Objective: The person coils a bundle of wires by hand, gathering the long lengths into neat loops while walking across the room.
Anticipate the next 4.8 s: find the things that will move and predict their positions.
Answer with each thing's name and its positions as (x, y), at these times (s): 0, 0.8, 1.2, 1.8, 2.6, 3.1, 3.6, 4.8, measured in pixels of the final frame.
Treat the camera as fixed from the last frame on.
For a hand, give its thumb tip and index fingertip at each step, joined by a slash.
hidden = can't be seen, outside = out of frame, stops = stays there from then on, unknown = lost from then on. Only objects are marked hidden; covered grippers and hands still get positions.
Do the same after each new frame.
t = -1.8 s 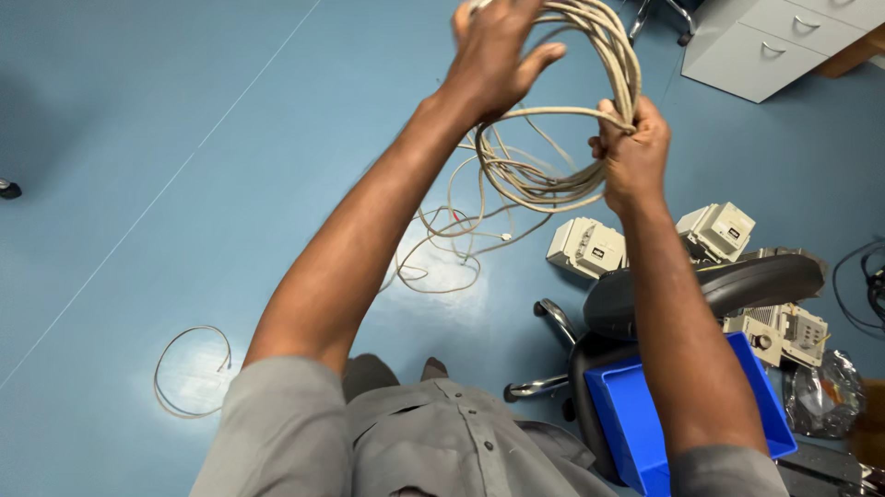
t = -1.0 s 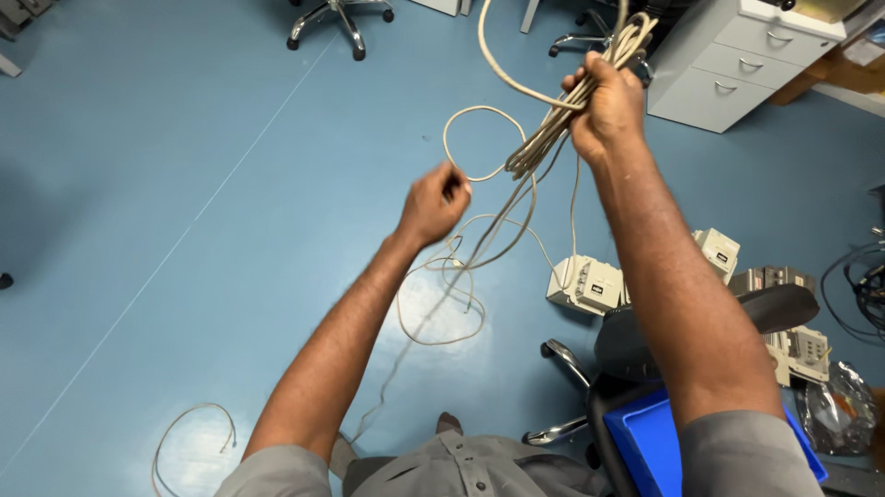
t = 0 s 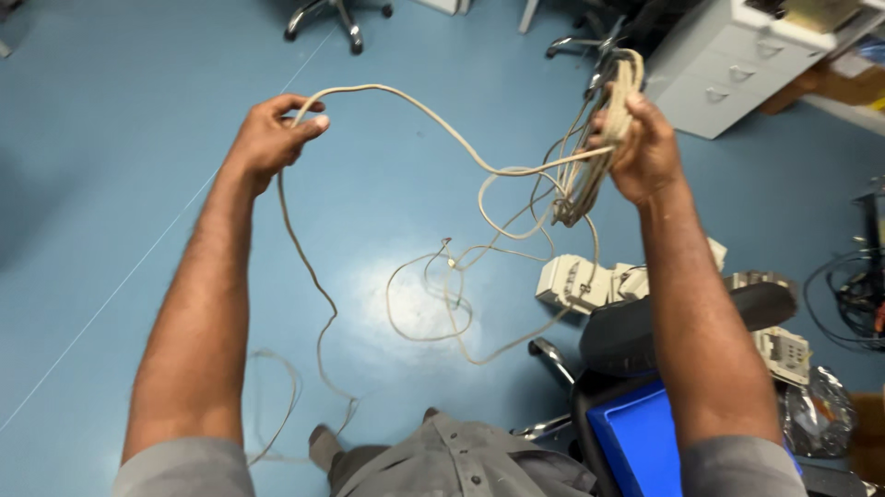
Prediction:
long beige cable: (581, 166) (623, 135) (584, 141) (633, 185) (635, 161) (584, 147) (508, 86) (284, 70)
left hand: (324, 127)/(320, 116) (72, 171)/(63, 188) (418, 205)/(411, 185) (545, 229)/(552, 246) (119, 158)/(128, 157) (186, 185)/(170, 180) (485, 127)/(487, 116) (294, 65)/(289, 65)
right hand: (630, 95)/(607, 86) (688, 96)/(692, 113) (663, 33)/(659, 40) (754, 81)/(689, 83) (697, 120)/(689, 130) (631, 90)/(621, 91) (526, 41)/(535, 29) (704, 140)/(687, 141)

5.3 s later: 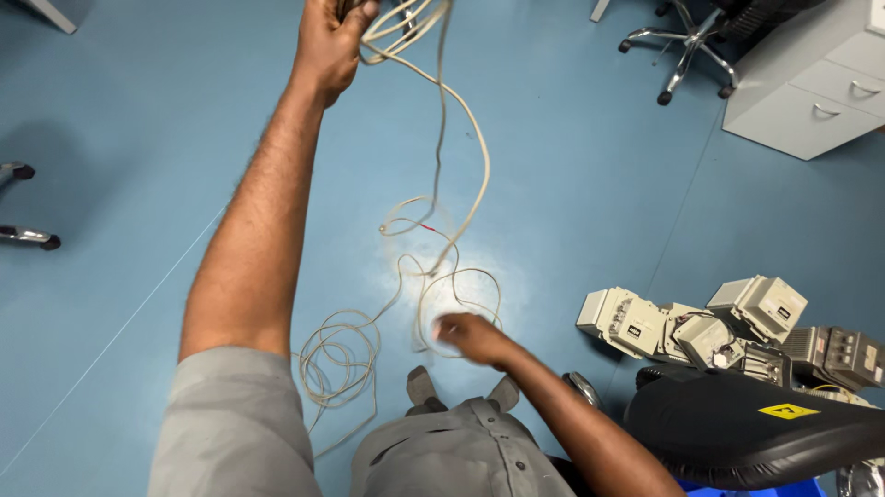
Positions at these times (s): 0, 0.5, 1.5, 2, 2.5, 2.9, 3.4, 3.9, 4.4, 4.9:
long beige cable: (394, 34) (541, 151) (614, 184) (591, 168) (647, 173) (575, 168) (483, 190) (433, 235) (375, 193) (320, 183)
left hand: (373, 6)/(370, 17) (523, 78)/(534, 75) (612, 97)/(609, 63) (555, 258)/(557, 246) (253, 222)/(244, 239) (157, 198)/(123, 148) (485, 203)/(469, 195) (435, 198)/(442, 203) (343, 175)/(360, 173) (291, 155)/(303, 157)
right hand: (458, 312)/(452, 305) (518, 158)/(536, 117) (657, 132)/(650, 145) (745, 68)/(725, 92) (819, 121)/(797, 128) (637, 140)/(627, 149) (462, 224)/(464, 204) (473, 229)/(487, 206) (504, 206)/(496, 206) (677, 164)/(655, 183)

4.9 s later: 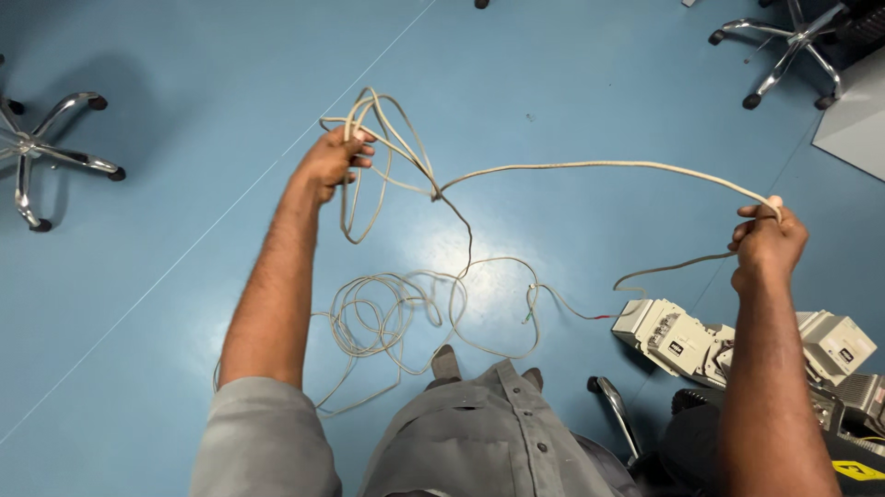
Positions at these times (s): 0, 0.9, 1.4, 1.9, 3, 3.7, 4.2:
long beige cable: (387, 166) (505, 170) (483, 160) (465, 112) (478, 198) (553, 127) (575, 169)
left hand: (362, 133)/(373, 137) (507, 134)/(506, 122) (452, 112)/(448, 121) (473, 100)/(476, 77) (453, 144)/(457, 139) (550, 113)/(552, 107) (520, 224)/(520, 218)
right hand: (775, 198)/(744, 215) (667, 196)/(670, 191) (860, 194)/(852, 204) (636, 298)/(627, 281) (592, 280)/(600, 268) (494, 211)/(503, 193) (570, 187)/(569, 188)

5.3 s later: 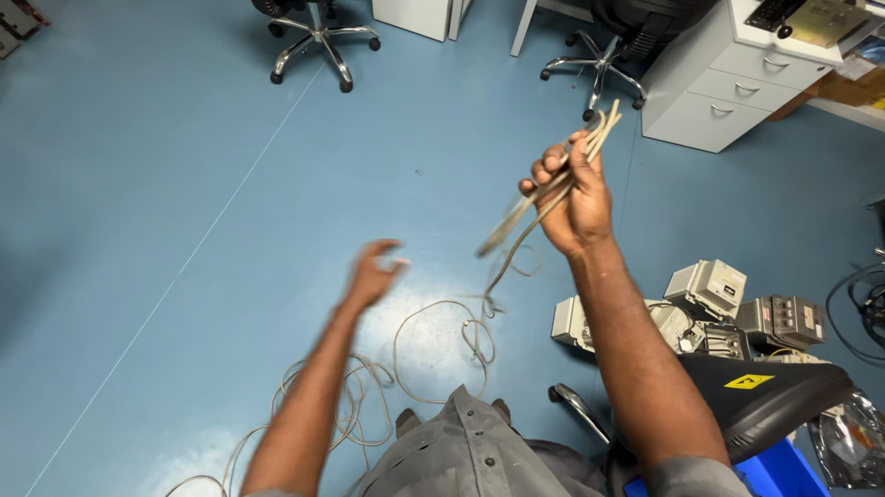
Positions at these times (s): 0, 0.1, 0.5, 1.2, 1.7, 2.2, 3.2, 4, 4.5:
long beige cable: (546, 193) (540, 188) (602, 173) (535, 170) (519, 229) (447, 255) (369, 327) (432, 313) (403, 317)
left hand: (401, 266)/(393, 249) (471, 286)/(475, 267) (470, 236)/(484, 250) (533, 281)/(545, 285) (475, 226)/(489, 224) (443, 214)/(452, 208) (296, 228)/(301, 225) (439, 266)/(431, 240) (366, 210)/(356, 171)
right hand: (589, 142)/(576, 141) (591, 144)/(578, 141) (622, 173)/(588, 184) (636, 169)/(588, 173) (568, 185)/(541, 184) (501, 234)/(513, 204) (430, 274)/(466, 225) (439, 263)/(455, 261) (481, 249)/(488, 257)

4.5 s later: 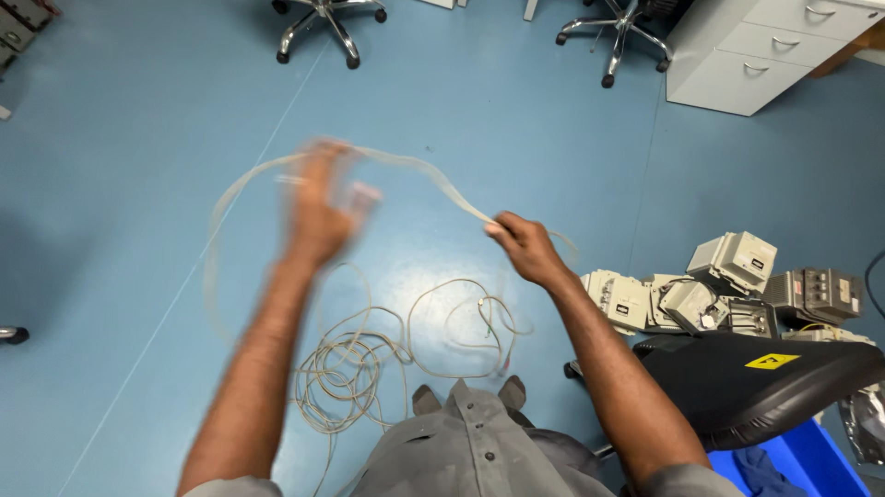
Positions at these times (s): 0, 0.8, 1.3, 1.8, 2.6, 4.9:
long beige cable: (408, 304) (430, 317) (398, 284) (396, 284) (382, 261) (372, 330)
left hand: (363, 195)/(350, 155) (438, 221)/(436, 189) (248, 141)/(227, 128) (297, 158)/(301, 162) (187, 144)/(191, 145) unknown
right hand: (487, 232)/(495, 240) (477, 237)/(486, 232) (519, 231)/(529, 244) (527, 241)/(536, 251) (528, 244)/(530, 253) (585, 274)/(578, 293)

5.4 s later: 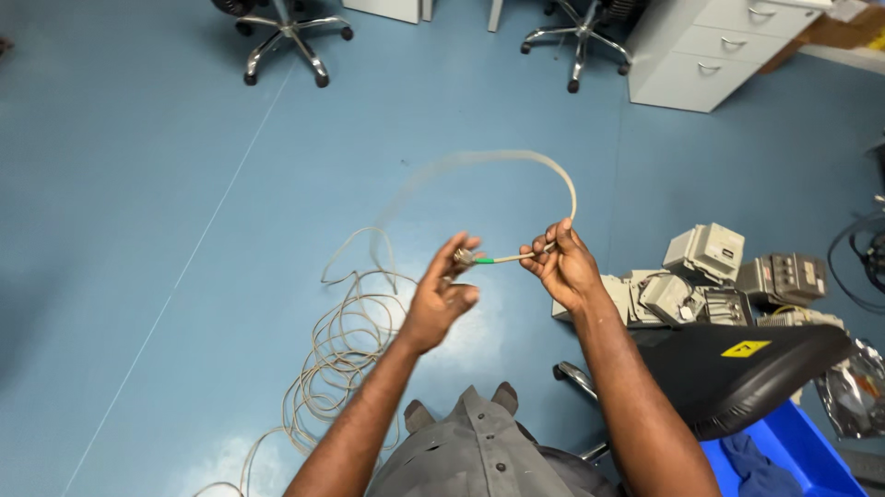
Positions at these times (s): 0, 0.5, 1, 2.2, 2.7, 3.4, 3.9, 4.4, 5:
long beige cable: (387, 304) (394, 302) (383, 312) (335, 376) (339, 378) (426, 383) (442, 474) (420, 486) outside
left hand: (472, 289)/(457, 238) (494, 282)/(499, 268) (487, 285)/(491, 251) (457, 298)/(461, 293) (422, 284)/(441, 287) (399, 295)/(364, 280) (530, 407)/(521, 404) (400, 428)/(429, 433) (390, 449)/(422, 436)
right hand: (569, 220)/(551, 238) (539, 244)/(528, 244) (534, 250)/(521, 248) (450, 293)/(444, 276) (463, 305)/(450, 257) (510, 311)/(503, 306) (552, 385)/(547, 374) (527, 356)/(521, 354) (452, 381)/(454, 387)

